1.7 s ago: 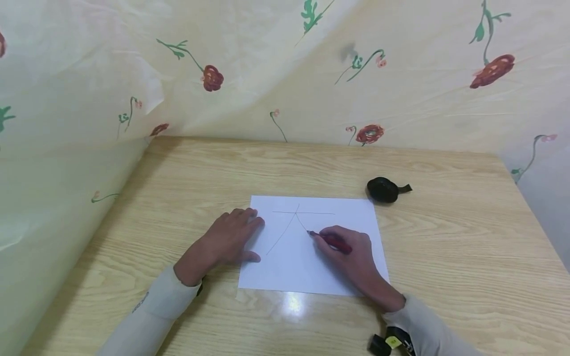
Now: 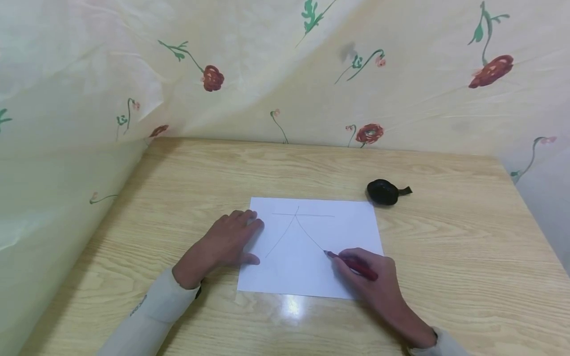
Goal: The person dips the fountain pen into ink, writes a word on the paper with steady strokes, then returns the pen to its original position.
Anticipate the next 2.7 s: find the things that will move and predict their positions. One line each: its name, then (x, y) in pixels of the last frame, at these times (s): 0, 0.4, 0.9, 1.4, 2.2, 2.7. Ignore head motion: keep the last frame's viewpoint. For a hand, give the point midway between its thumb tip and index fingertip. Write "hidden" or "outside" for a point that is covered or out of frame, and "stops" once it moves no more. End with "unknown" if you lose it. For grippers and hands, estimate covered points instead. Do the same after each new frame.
dark red fountain pen: (352, 264) (352, 264) (365, 256) (416, 220) (420, 204) (413, 205)
right hand: (346, 261) (346, 261) (362, 248) (418, 213) (430, 202) (425, 209)

